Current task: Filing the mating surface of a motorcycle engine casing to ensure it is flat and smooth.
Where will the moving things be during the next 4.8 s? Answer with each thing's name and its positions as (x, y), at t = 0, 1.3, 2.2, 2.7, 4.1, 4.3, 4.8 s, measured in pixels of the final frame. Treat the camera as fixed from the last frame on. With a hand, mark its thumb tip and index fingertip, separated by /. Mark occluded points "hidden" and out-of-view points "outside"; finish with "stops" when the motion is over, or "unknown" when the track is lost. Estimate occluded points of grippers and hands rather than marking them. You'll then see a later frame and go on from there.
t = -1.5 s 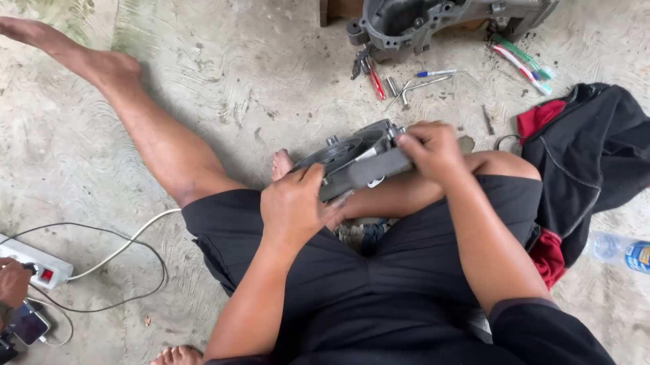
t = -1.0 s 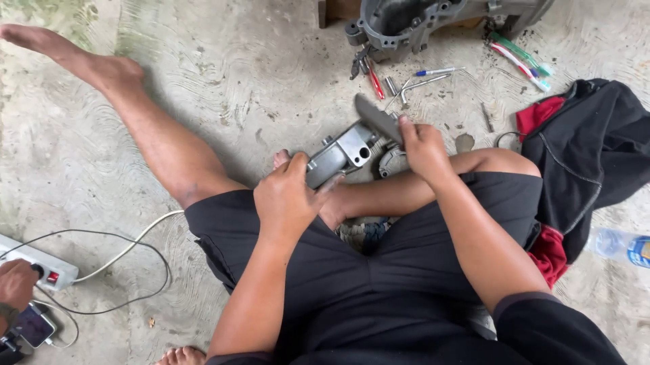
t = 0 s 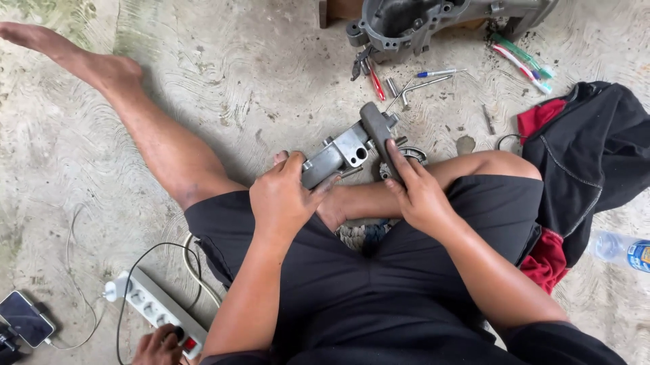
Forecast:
small silver engine casing cover: (339, 155) (324, 145) (332, 158) (336, 153) (331, 153) stops
flat dark metal file: (390, 158) (381, 150) (385, 159) (391, 158) (386, 170) stops
left hand: (340, 180)/(301, 169) (326, 170)/(288, 160) (328, 186)/(292, 168) (326, 185)/(293, 170) (323, 179)/(292, 160) (322, 180)/(290, 158) (321, 180)/(291, 164)

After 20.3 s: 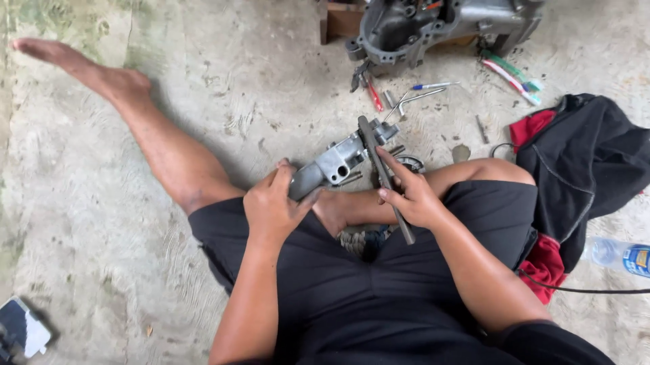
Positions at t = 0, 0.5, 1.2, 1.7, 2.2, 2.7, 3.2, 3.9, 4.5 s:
flat dark metal file: (386, 179) (385, 180) (388, 173) (389, 182) (377, 196) (378, 178) (373, 166) (367, 180) (367, 175)
right hand: (383, 190)/(379, 149) (380, 191)/(376, 153) (377, 184)/(375, 142) (379, 192)/(374, 155) (367, 214)/(362, 171) (373, 197)/(364, 162) (371, 185)/(358, 150) (361, 198)/(348, 159) (357, 193)/(344, 153)

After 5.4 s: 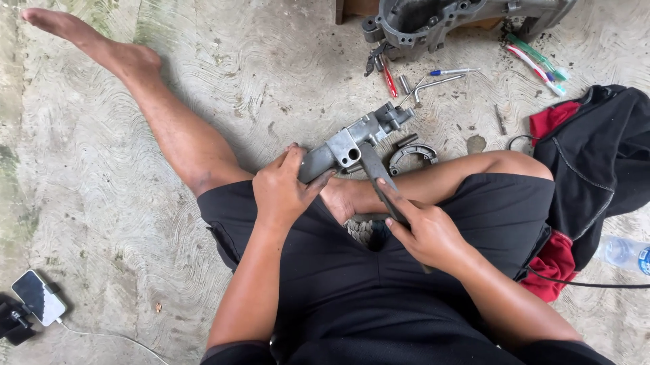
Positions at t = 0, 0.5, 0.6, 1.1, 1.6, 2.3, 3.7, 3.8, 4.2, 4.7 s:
flat dark metal file: (392, 204) (391, 180) (392, 186) (388, 196) (387, 192) (395, 189) (399, 168) (399, 178) (390, 142) (386, 142)
right hand: (390, 220)/(380, 185) (382, 202)/(380, 160) (383, 205)/(378, 164) (382, 211)/(375, 169) (381, 209)/(379, 170) (385, 200)/(389, 154) (388, 179)/(387, 138) (387, 188)/(387, 150) (378, 153)/(378, 111) (371, 157)/(375, 113)

